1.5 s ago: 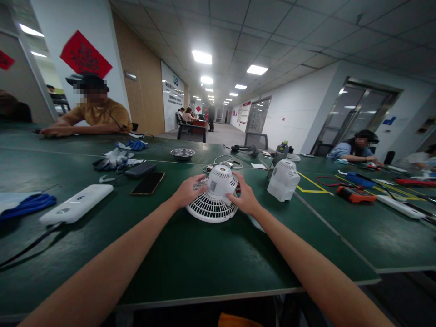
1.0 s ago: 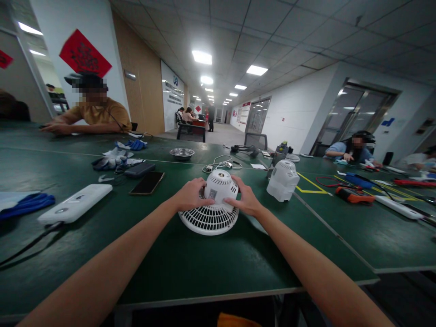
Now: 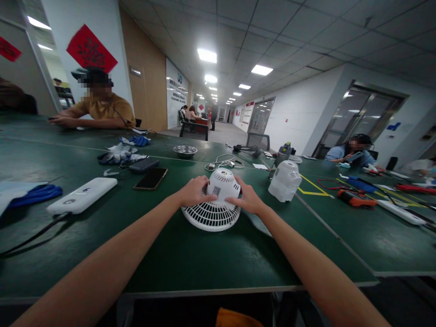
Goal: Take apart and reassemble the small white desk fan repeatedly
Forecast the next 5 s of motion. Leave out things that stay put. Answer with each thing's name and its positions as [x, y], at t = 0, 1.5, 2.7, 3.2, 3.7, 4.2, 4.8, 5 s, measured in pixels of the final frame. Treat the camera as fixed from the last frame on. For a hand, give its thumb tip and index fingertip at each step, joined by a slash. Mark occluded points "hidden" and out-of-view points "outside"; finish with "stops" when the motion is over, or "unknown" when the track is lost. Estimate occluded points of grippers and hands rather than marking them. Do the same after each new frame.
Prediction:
white round fan grille with motor: [211, 212] [215, 209] [218, 202] [216, 189] [219, 186] [221, 192] [213, 189] [211, 188]
small white vented motor cover: [222, 186] [221, 187] [227, 181] [233, 174] hidden hidden [254, 185] [255, 186]
left hand: [216, 197]/[213, 187] [217, 206]/[221, 171] [212, 183]/[209, 169] [192, 165]/[199, 172] [204, 174]/[203, 177] [208, 180]/[205, 181] [203, 181]/[200, 183] [202, 182]/[199, 185]
right hand: [228, 199]/[231, 174] [232, 202]/[228, 176] [232, 195]/[238, 169] [234, 188]/[241, 171] [236, 184]/[228, 187] unknown

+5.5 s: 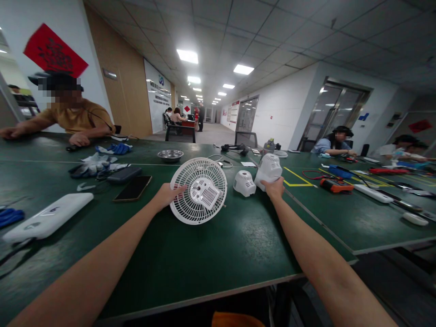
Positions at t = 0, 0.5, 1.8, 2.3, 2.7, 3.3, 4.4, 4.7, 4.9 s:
small white vented motor cover: [244, 183] [244, 183] hidden hidden hidden hidden [233, 180] stops
large white faceted fan base: [268, 173] [253, 163] [270, 170] [270, 171] [270, 171] [273, 169] [270, 176] stops
right hand: [262, 180]/[276, 177] [247, 173]/[262, 168] [270, 170]/[285, 164] [271, 169]/[285, 165] [271, 168]/[284, 165] [273, 168]/[287, 163] [234, 190]/[243, 186] [235, 180]/[240, 174] [230, 179]/[228, 184]

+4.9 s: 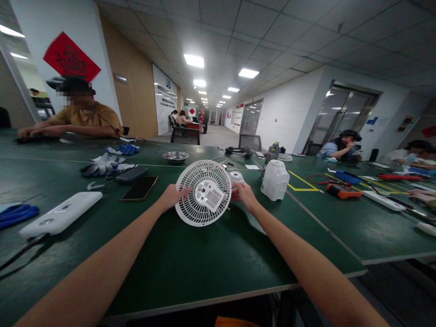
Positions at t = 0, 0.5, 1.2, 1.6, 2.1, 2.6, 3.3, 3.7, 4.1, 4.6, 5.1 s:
white round fan grille with motor: [204, 193] [204, 192] [211, 183] [208, 197] [206, 204] stops
left hand: [193, 189]/[190, 193] [193, 189]/[190, 192] [187, 179]/[189, 185] [178, 175]/[193, 187] [193, 187]/[193, 192] stops
right hand: [235, 182]/[232, 187] [223, 188]/[216, 194] [227, 184]/[226, 185] [224, 192]/[228, 182] [223, 198]/[224, 191] [230, 194]/[223, 191] [229, 189]/[226, 187] [227, 191]/[226, 191] [224, 189]/[223, 190] stops

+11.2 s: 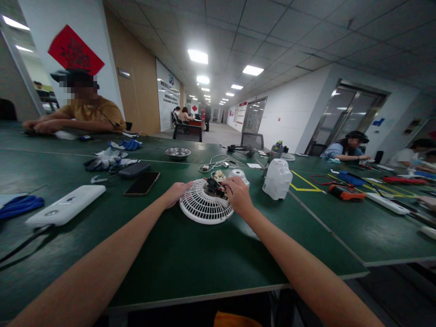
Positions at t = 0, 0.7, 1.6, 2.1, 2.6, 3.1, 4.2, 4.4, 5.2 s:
right hand: [227, 186]/[220, 184] [226, 182]/[224, 181] [222, 182]/[228, 188] [225, 182]/[225, 181] [224, 182]/[230, 180] [222, 182]/[223, 183] [226, 184]/[223, 184] [225, 182]/[227, 184] [221, 182]/[223, 175]

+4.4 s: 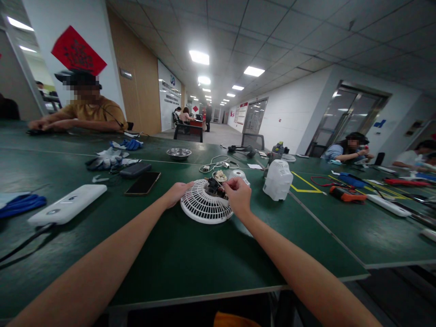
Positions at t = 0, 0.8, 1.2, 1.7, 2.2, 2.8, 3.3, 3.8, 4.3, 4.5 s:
right hand: [226, 183]/[228, 185] [222, 183]/[224, 175] [221, 184]/[223, 175] [223, 185]/[222, 175] [224, 185]/[223, 176] [224, 185]/[226, 184] stops

